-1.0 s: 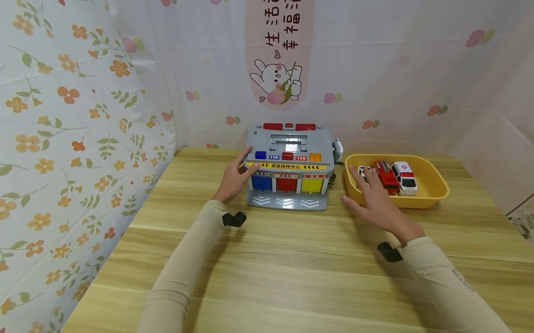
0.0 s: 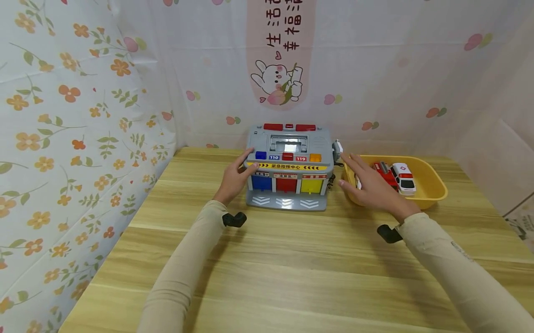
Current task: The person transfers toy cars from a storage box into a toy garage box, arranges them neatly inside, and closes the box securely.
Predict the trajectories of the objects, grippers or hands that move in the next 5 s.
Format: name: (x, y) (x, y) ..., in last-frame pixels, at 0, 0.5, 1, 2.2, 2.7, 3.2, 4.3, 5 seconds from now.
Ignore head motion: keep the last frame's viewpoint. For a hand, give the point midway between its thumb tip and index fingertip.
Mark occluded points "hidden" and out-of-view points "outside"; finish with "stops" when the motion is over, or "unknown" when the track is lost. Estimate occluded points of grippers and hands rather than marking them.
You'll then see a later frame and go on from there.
right hand: (343, 169) (335, 160) (324, 157) (317, 159) (318, 159) (319, 158) (357, 158) (384, 167)

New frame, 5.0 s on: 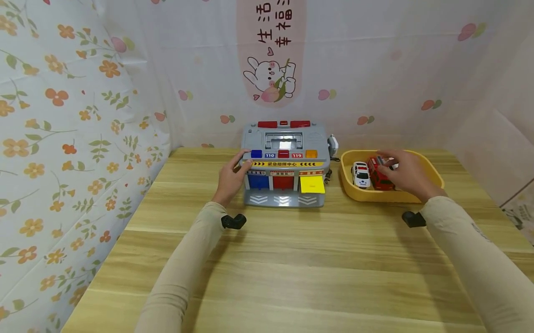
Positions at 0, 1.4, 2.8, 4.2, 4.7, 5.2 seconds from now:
white toy ambulance: (394, 165) (398, 169) (398, 168) (400, 167) (403, 163) (406, 158)
right hand: (380, 161) (405, 170) (408, 177) (405, 165) unknown

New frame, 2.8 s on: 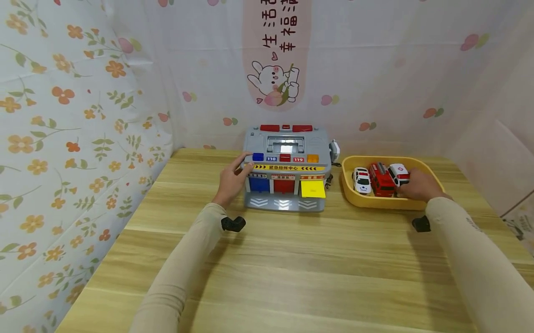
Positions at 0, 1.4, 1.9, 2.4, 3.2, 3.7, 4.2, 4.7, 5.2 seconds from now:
white toy ambulance: (399, 175) (400, 174) (402, 170) (405, 165) (393, 169) (373, 176) (356, 184) (348, 191) (340, 198)
right hand: (409, 184) (406, 172) unknown

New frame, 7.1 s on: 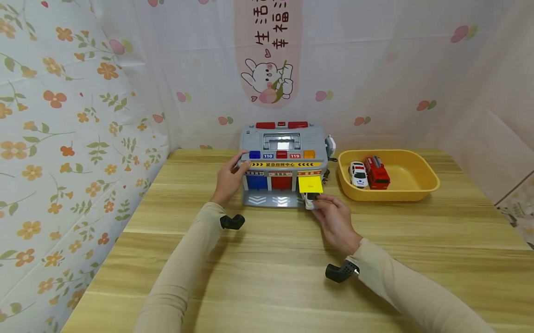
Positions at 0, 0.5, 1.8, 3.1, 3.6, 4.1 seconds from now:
right hand: (318, 200) (317, 201) (309, 219) (321, 200) (321, 196) (322, 209)

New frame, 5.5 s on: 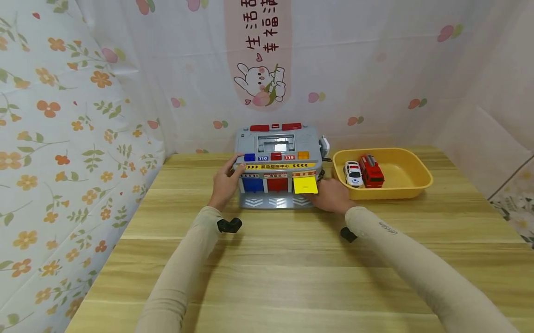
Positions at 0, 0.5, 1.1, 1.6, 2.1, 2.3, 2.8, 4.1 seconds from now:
right hand: (315, 196) (317, 198) (315, 186) (314, 176) (313, 180) (312, 182) (312, 182) (319, 176)

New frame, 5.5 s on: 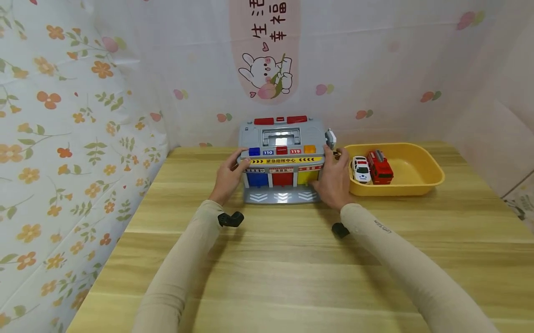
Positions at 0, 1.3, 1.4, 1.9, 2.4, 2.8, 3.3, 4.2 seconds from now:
right hand: (319, 162) (319, 164) (318, 161) (301, 154) (287, 159) (287, 160) (287, 160) (296, 152)

